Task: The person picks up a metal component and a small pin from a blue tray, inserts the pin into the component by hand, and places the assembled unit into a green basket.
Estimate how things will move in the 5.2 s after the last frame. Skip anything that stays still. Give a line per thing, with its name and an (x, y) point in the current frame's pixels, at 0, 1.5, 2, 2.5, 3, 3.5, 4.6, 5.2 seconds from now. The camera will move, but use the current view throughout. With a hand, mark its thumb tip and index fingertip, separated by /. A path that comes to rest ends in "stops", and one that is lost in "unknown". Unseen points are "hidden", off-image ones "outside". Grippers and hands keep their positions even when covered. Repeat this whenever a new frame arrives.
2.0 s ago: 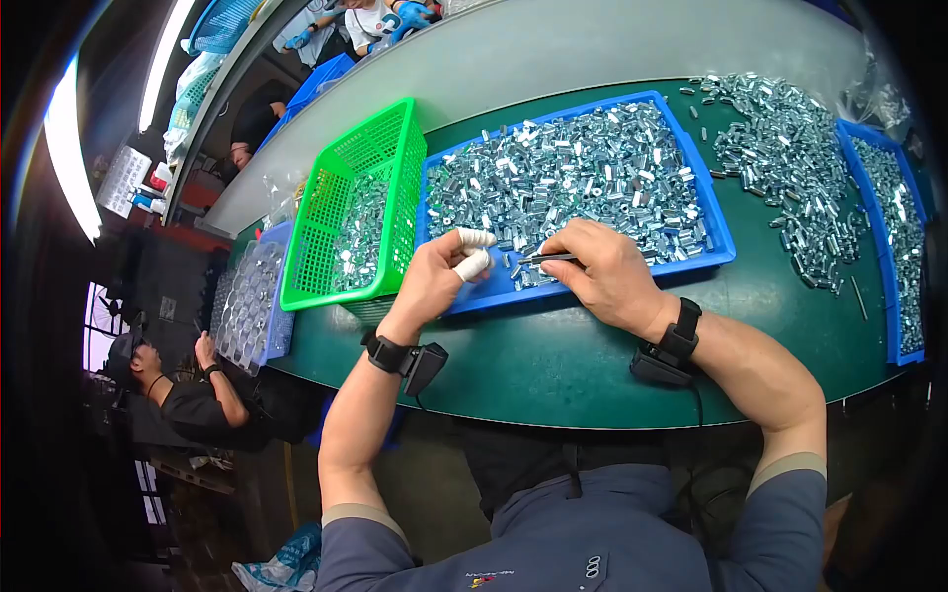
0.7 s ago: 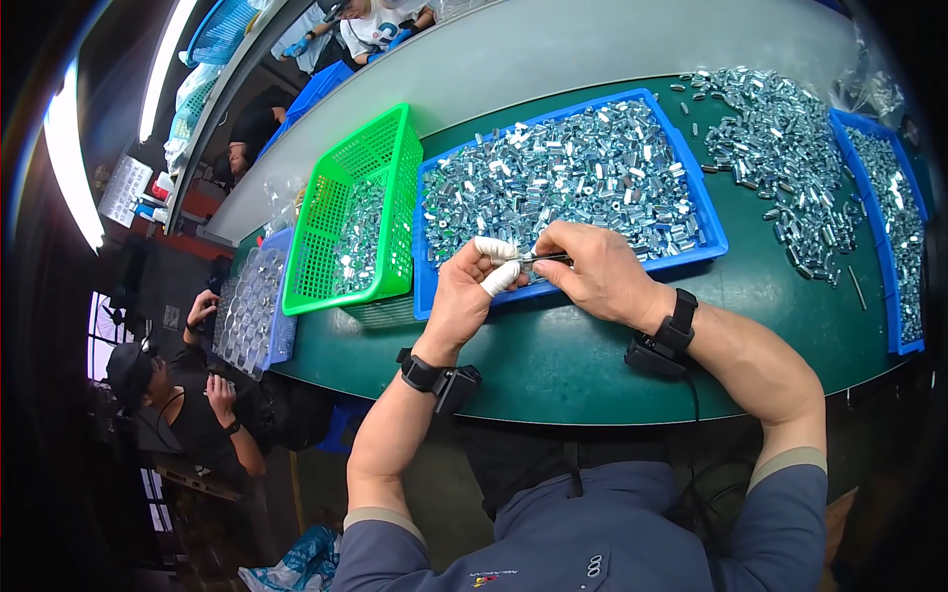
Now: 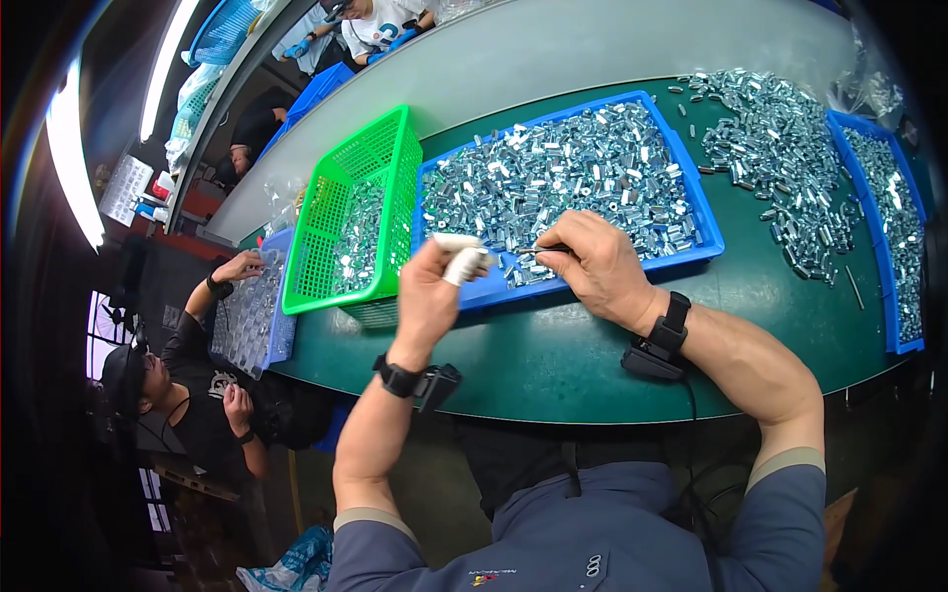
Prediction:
thin dark metal pin tool: (545, 249) (528, 259) (531, 258) (532, 259) (531, 258) (534, 258) (549, 251) (546, 252)
left hand: (475, 251)/(477, 245) (507, 276)/(503, 260) (514, 276)/(511, 257) (516, 278)/(518, 256) (518, 278)/(519, 252) (516, 272)/(516, 258) (422, 262)/(423, 247) (444, 256)/(443, 251)

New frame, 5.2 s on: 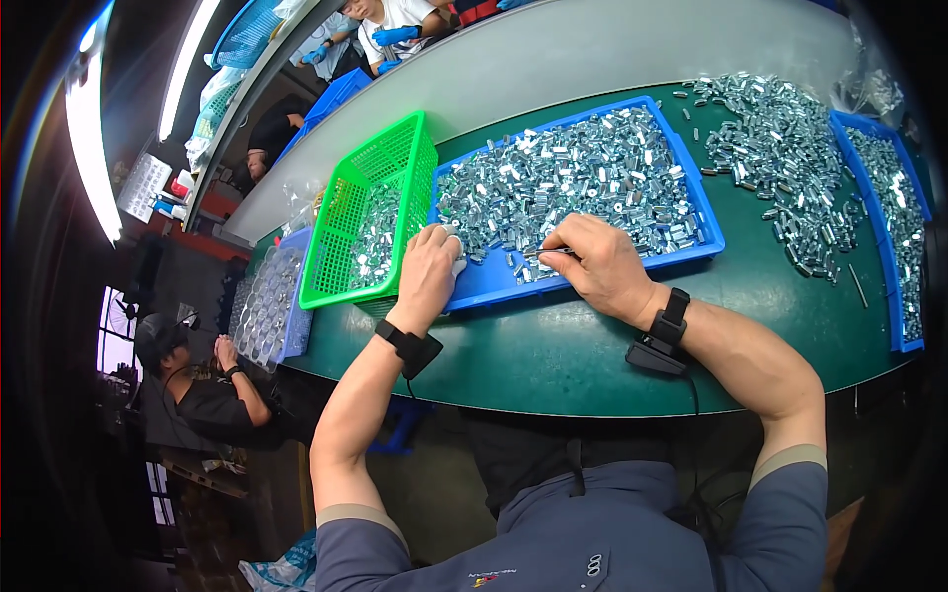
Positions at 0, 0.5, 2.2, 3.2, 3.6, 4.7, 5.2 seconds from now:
small silver metal sleeve: hidden (518, 251) (538, 271) (518, 268) hidden hidden hidden
small silver metal sleeve: hidden hidden hidden hidden hidden (492, 258) (523, 257)
left hand: (457, 255)/(455, 251) (505, 246)/(507, 240) (534, 277)/(531, 264) (508, 261)/(510, 262) (381, 233)/(372, 223) (486, 267)/(485, 257) (514, 263)/(516, 253)

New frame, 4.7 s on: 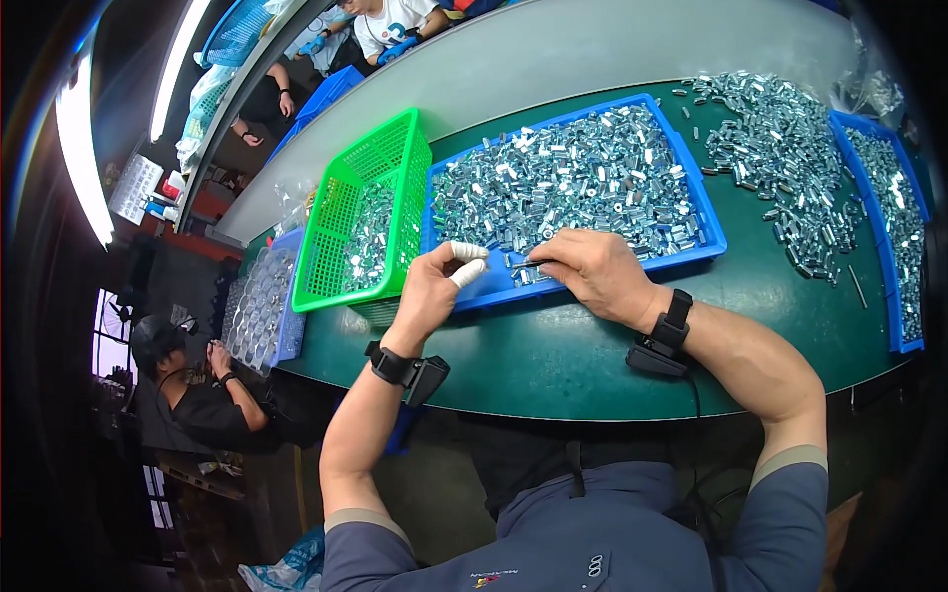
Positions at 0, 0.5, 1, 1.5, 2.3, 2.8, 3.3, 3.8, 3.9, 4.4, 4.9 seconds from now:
small silver metal sleeve: (487, 259) (520, 259) (523, 260) (523, 261) hidden hidden hidden hidden hidden hidden hidden
left hand: (481, 269)/(481, 259) (511, 265)/(513, 255) (512, 265)/(513, 257) (514, 261)/(516, 258) (445, 256)/(438, 240) (472, 271)/(464, 263) (471, 269)/(456, 261) (474, 267)/(468, 256) (475, 265)/(473, 253) (466, 266)/(467, 255) (504, 274)/(498, 261)

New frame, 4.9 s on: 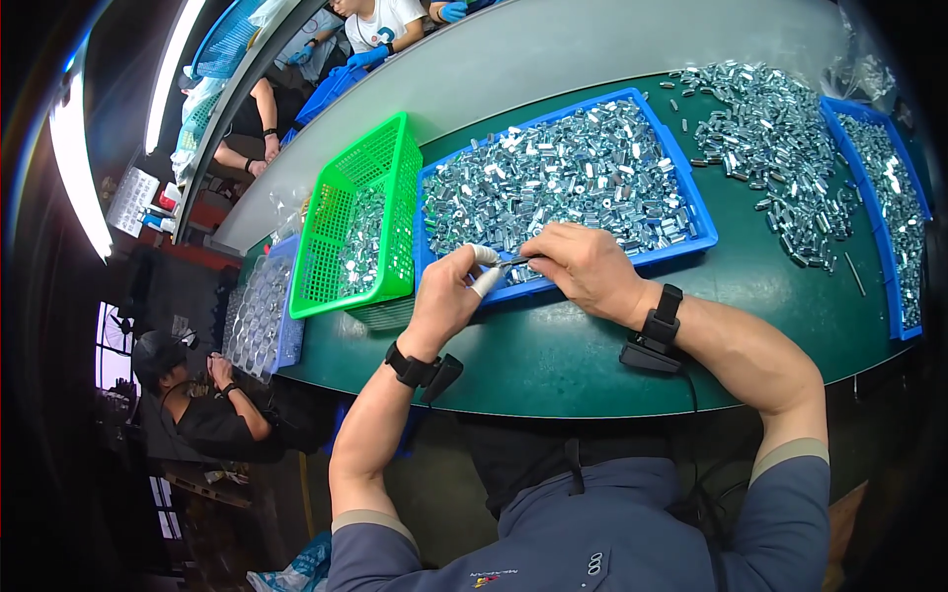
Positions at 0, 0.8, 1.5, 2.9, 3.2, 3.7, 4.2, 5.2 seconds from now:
left hand: (497, 273)/(490, 261) (510, 278)/(504, 267) (513, 282)/(505, 270) (508, 280)/(503, 270) (508, 279)/(504, 270) (510, 277)/(506, 270) (444, 262)/(438, 253) (466, 272)/(462, 262)
right hand: (535, 263)/(526, 252) (534, 264)/(542, 260) (526, 267)/(542, 265) (528, 271)/(537, 265) (534, 270)/(543, 265) (533, 268)/(543, 263) (533, 265)/(544, 256) (537, 264)/(531, 253)

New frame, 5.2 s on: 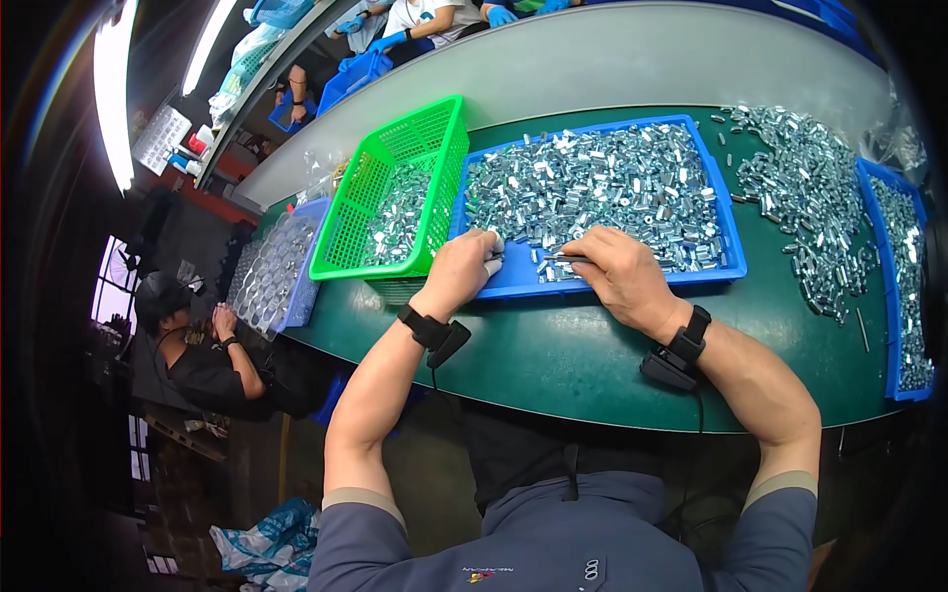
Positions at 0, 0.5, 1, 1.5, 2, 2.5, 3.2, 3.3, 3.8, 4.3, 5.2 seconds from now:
thin dark metal pin tool: (569, 259) (572, 252) (599, 249) (604, 254) (598, 258) (594, 260) (585, 258) (583, 254) stops
small silver metal sleeve: hidden (561, 256) (578, 251) (582, 258) (580, 261) (576, 261) (576, 261) (574, 257) hidden hidden hidden
left hand: (495, 262)/(493, 251) (553, 268)/(555, 250) (574, 261)/(573, 248) (575, 266)/(574, 250) (574, 271)/(576, 255) (571, 272)/(568, 259) (571, 270)/(572, 254) (568, 270)/(567, 255) (408, 217)/(403, 206) (502, 263)/(500, 250) (533, 272)/(532, 259)
right hand: (573, 265)/(570, 253) (583, 256)/(581, 252) (603, 250)/(605, 249) (605, 257)/(603, 253) (597, 259)/(597, 250) (594, 261)/(599, 263) (593, 253)/(598, 257) (591, 258)/(596, 262) (585, 244)/(590, 248) (579, 252)/(587, 254) (579, 254)/(580, 249)

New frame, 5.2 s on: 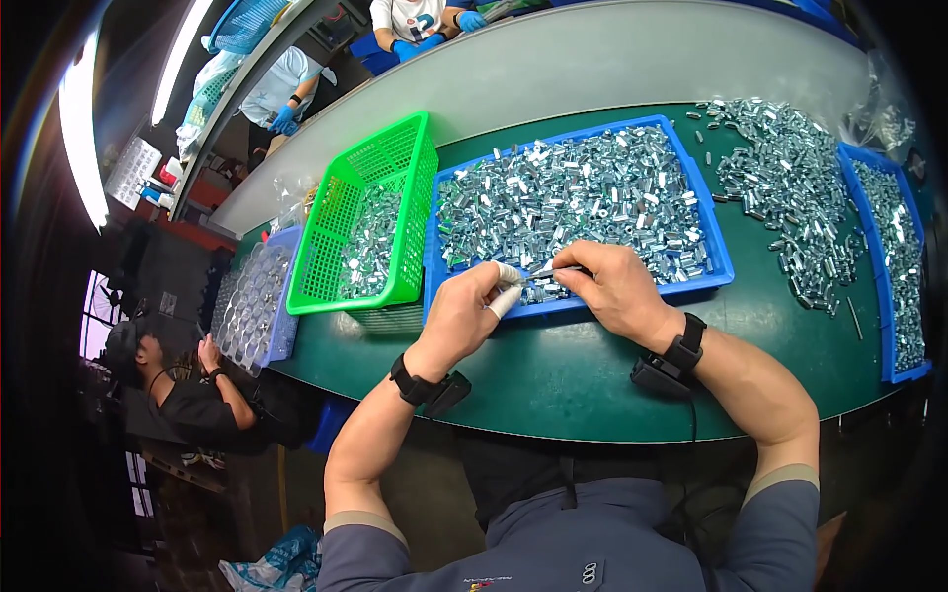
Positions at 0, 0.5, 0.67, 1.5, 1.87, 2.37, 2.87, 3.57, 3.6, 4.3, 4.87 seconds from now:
left hand: (513, 293)/(511, 280) (533, 292)/(529, 277) (536, 292)/(533, 276) (539, 296)/(536, 280) (540, 296)/(537, 280) (534, 294)/(532, 279) (504, 281)/(504, 268) (454, 267)/(453, 253) (456, 271)/(456, 259) (516, 267)/(518, 260) (519, 268)/(519, 259)

